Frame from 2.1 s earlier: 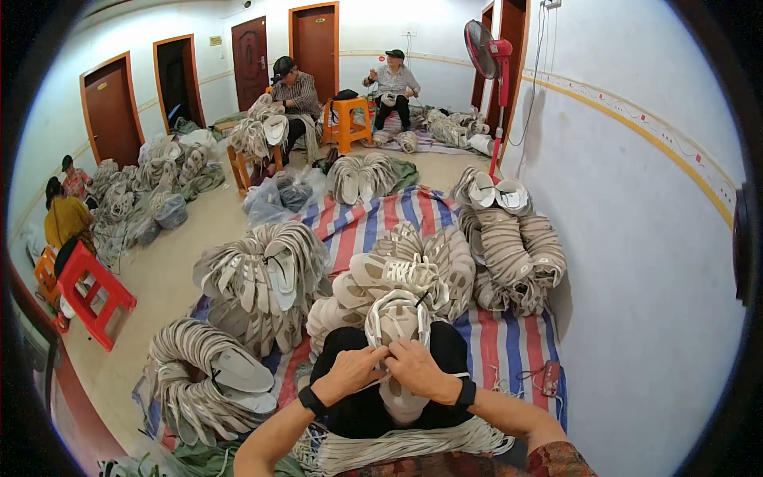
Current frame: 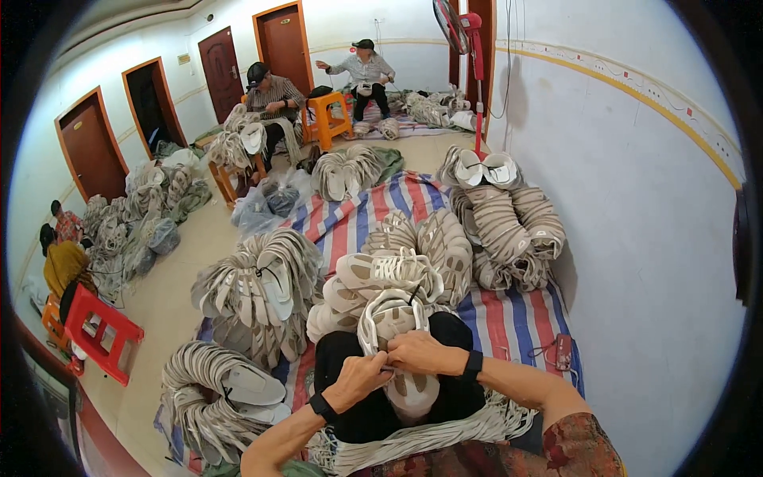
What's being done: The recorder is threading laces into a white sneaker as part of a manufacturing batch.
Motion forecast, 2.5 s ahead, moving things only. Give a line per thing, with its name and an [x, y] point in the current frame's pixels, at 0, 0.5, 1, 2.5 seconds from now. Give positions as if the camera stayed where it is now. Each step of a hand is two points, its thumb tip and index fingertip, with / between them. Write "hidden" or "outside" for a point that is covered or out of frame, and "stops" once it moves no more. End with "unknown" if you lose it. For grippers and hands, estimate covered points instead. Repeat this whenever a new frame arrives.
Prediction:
white shoelace: [384, 357] [383, 359] [409, 351] [400, 364]
left hand: [391, 375]/[380, 364] [388, 373]/[382, 364] [389, 372]/[377, 364] [353, 283]/[361, 284]
right hand: [396, 366]/[396, 361] [390, 365]/[390, 358] [408, 279]/[408, 276] [392, 254]/[389, 257]

